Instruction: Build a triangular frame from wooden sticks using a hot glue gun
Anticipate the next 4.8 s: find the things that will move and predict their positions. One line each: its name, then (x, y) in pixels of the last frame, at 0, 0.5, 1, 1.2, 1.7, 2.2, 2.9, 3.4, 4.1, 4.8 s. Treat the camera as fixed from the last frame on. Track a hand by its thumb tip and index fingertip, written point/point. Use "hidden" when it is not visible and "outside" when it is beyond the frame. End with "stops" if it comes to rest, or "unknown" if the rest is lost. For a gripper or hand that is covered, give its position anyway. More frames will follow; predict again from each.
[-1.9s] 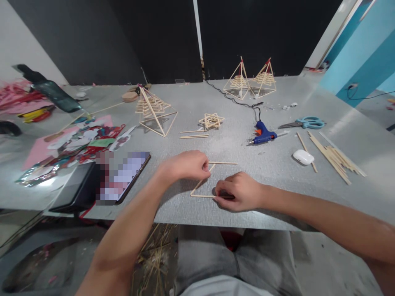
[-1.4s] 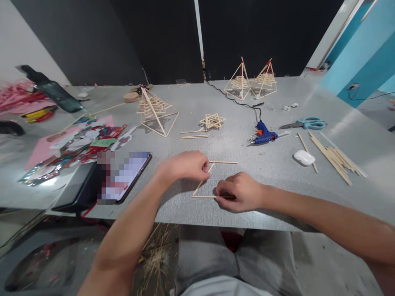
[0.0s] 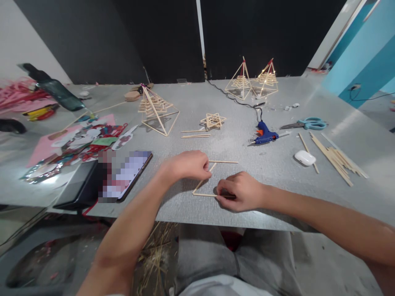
thin wooden stick: (223, 162) (223, 162) (223, 162) (223, 162) (223, 162) (223, 162) (224, 162) (230, 161) (242, 176) (239, 176)
right hand: (218, 198)/(219, 196) (218, 198)/(218, 196) (218, 198)/(219, 196) (219, 198)/(220, 196) (220, 198)/(220, 196) (220, 198)/(220, 196) (226, 166)/(226, 162) (241, 165)/(244, 167) (244, 175)/(247, 176) (237, 175)/(240, 176)

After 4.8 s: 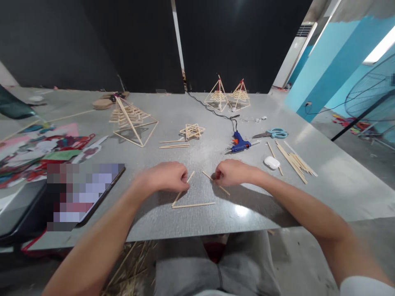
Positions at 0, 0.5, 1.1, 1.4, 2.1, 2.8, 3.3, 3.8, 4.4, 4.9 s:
thin wooden stick: (216, 183) (211, 184) stops
right hand: (215, 183)/(219, 183) (211, 183)/(213, 186) (206, 187)/(209, 187) (206, 187)/(208, 187) (209, 186)/(209, 187) (209, 186)/(210, 188) (208, 186)/(210, 188) (208, 184)/(209, 185) stops

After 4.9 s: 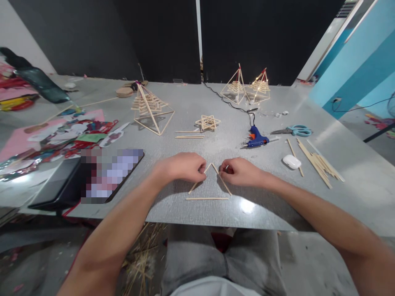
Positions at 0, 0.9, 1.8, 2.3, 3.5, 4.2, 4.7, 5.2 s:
right hand: (222, 175)/(221, 177) (223, 173)/(222, 175) (223, 173)/(222, 175) (209, 190)/(209, 185) (208, 199)/(212, 196) (219, 206)/(219, 186) (222, 198)/(222, 195) (222, 196)/(222, 194)

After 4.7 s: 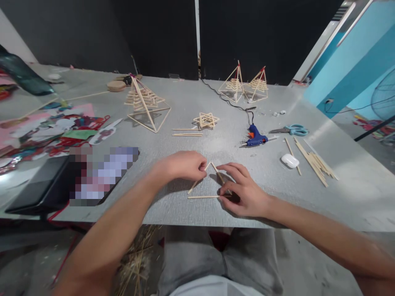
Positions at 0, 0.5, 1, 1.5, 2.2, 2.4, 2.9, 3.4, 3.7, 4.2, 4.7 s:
left hand: (200, 175)/(198, 175) (200, 174)/(198, 175) (201, 174)/(198, 175) (201, 174)/(198, 175) (201, 174)/(198, 175) (201, 174)/(199, 175) (201, 174)/(198, 175) (202, 174)/(199, 175) (203, 167)/(198, 170) (204, 142)/(197, 152) (207, 150)/(201, 159)
right hand: (222, 198)/(222, 195) (222, 196)/(222, 194) (222, 196)/(222, 194) (222, 196)/(222, 194) (221, 196)/(222, 194) (222, 196)/(222, 193) (221, 196)/(222, 193) (221, 197)/(222, 194) (226, 189)/(226, 187) (246, 161)/(239, 169) (231, 179)/(222, 171)

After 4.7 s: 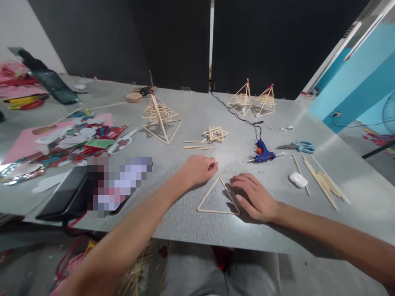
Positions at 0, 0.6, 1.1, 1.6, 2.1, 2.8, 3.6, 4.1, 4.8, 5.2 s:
left hand: (215, 165)/(209, 173) (190, 197)/(214, 184) (190, 202)/(214, 192) (186, 203)/(212, 190) (186, 205)/(210, 197) (194, 203)/(211, 195) (187, 205)/(211, 196) stops
right hand: (240, 197)/(231, 189) (239, 207)/(228, 192) (239, 211)/(227, 193) (240, 208)/(227, 185) (241, 208)/(227, 189) (240, 218)/(223, 205) (239, 236)/(222, 217) stops

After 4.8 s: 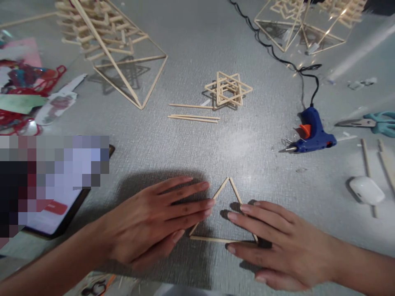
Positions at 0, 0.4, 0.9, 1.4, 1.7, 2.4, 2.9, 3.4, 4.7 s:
left hand: (174, 227)/(214, 215) (176, 228)/(215, 216) (174, 221)/(212, 211) (173, 222)/(213, 209) (174, 222)/(213, 210) (182, 230)/(206, 201) (185, 232)/(196, 198) (186, 229)/(200, 205) (187, 229)/(198, 202)
right hand: (255, 274)/(229, 246) (254, 274)/(228, 246) (254, 275)/(228, 245) (253, 273)/(228, 245) (255, 272)/(229, 242) (260, 261)/(251, 224) (266, 255)/(270, 228) (261, 249)/(268, 229) (261, 245)/(266, 229)

